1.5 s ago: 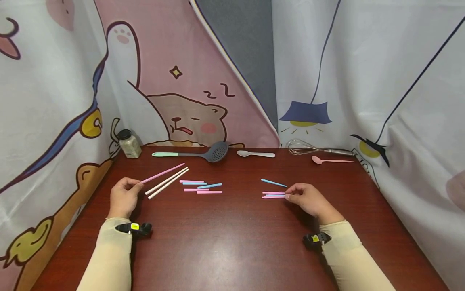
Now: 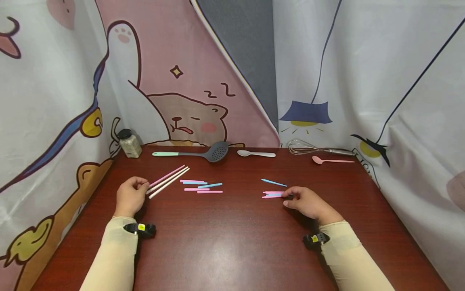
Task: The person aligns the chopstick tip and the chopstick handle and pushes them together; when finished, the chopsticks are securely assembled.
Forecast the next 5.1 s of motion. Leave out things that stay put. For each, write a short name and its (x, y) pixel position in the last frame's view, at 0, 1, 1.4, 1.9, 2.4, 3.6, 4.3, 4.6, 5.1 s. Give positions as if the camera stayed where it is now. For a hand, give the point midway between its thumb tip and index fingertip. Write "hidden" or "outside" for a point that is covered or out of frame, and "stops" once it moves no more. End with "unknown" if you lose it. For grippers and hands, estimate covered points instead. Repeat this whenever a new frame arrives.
pink chopstick handle: (210, 192) (210, 192) (210, 192) (210, 192) (212, 195) (218, 190) (225, 193) stops
pink chopstick tip: (275, 197) (274, 198) (274, 198) (273, 199) (274, 201) (262, 195) (255, 193) stops
left hand: (152, 184) (202, 194) (202, 193) (202, 194) (206, 200) (210, 195) (216, 196) stops
right hand: (289, 201) (289, 202) (289, 200) (288, 202) (289, 206) (280, 202) (273, 197) stops

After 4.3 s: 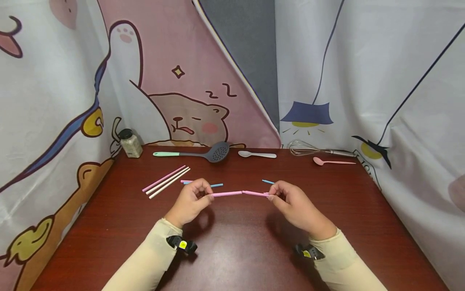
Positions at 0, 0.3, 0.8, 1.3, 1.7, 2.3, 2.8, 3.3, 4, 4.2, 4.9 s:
pink chopstick handle: (226, 194) (226, 193) (226, 194) (228, 197) (231, 194) (231, 194) (231, 195) (223, 192) (174, 172) (165, 172) (154, 176)
pink chopstick tip: (257, 194) (257, 193) (257, 194) (258, 196) (261, 193) (262, 193) (261, 194) (252, 192) (198, 162) (187, 161) (174, 166)
left hand: (217, 197) (218, 197) (217, 197) (219, 197) (220, 196) (220, 197) (220, 197) (212, 193) (168, 177) (158, 177) (147, 183)
right hand: (274, 198) (275, 198) (275, 198) (274, 197) (274, 195) (274, 194) (273, 195) (272, 193) (287, 187) (288, 191) (288, 196)

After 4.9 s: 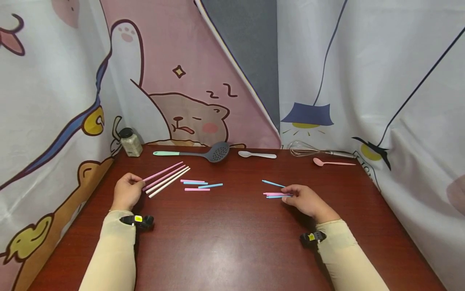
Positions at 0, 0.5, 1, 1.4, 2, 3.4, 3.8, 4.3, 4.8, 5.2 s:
blue chopstick handle: (211, 186) (211, 186) (211, 186) (211, 186) (211, 186) (216, 201) (219, 202) (230, 199) stops
blue chopstick tip: (278, 196) (278, 196) (278, 196) (278, 196) (278, 198) (275, 210) (273, 210) (261, 200) stops
left hand: (147, 182) (144, 186) (143, 187) (166, 177) (207, 191) (210, 205) (212, 204) (220, 203) stops
right hand: (288, 196) (288, 197) (287, 197) (289, 200) (288, 201) (289, 213) (287, 213) (277, 205) stops

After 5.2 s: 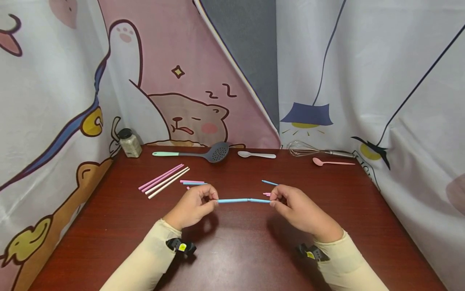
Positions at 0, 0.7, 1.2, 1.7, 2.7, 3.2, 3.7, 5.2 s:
blue chopstick handle: (232, 200) (232, 201) (232, 200) (231, 195) (230, 192) (229, 192) (230, 192) (155, 172)
blue chopstick tip: (261, 200) (260, 201) (263, 197) (263, 194) (262, 191) (261, 191) (260, 190) (176, 163)
left hand: (222, 204) (221, 203) (222, 200) (221, 197) (220, 193) (220, 194) (220, 194) (149, 176)
right hand: (277, 204) (277, 204) (276, 197) (275, 195) (278, 191) (278, 193) (278, 192) (291, 183)

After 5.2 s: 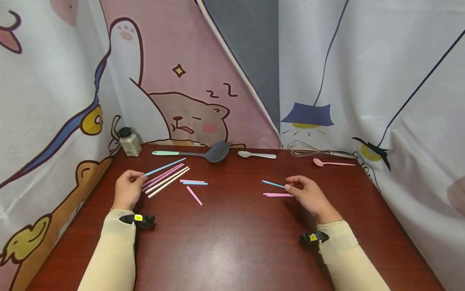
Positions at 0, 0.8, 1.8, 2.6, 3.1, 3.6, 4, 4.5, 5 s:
blue chopstick handle: (155, 171) (148, 176) (150, 180) stops
blue chopstick handle: (195, 184) (195, 184) (195, 184) (195, 184) (195, 186) (193, 190) (208, 184) (226, 194) (228, 197)
blue chopstick tip: (274, 184) (274, 184) (291, 189) (291, 193) (292, 194) (281, 186) (268, 189) (264, 197) (261, 200)
left hand: (148, 176) (140, 181) (153, 172) (189, 183) (188, 189) (185, 192) (199, 189) (215, 198) (217, 200)
right hand: (292, 183) (287, 192) (305, 199) (310, 204) (311, 204) (301, 198) (290, 200) (285, 203) (283, 205)

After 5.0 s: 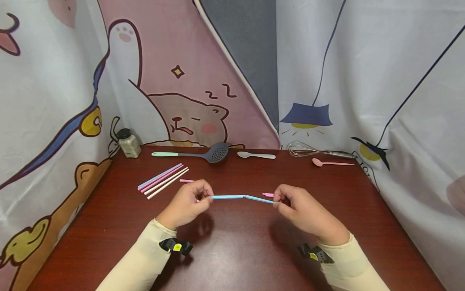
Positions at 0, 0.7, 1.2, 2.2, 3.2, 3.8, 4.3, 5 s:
blue chopstick handle: (227, 197) (227, 199) (229, 200) (228, 194) (157, 169) (147, 175) (148, 178) hidden
blue chopstick tip: (259, 200) (259, 201) (260, 201) (259, 193) (180, 159) (168, 166) stops
left hand: (216, 200) (216, 202) (218, 202) (218, 196) (150, 174) (139, 179) (139, 182) (162, 178)
right hand: (282, 205) (284, 206) (282, 204) (276, 196) (285, 187) (289, 187) (289, 189) (286, 195)

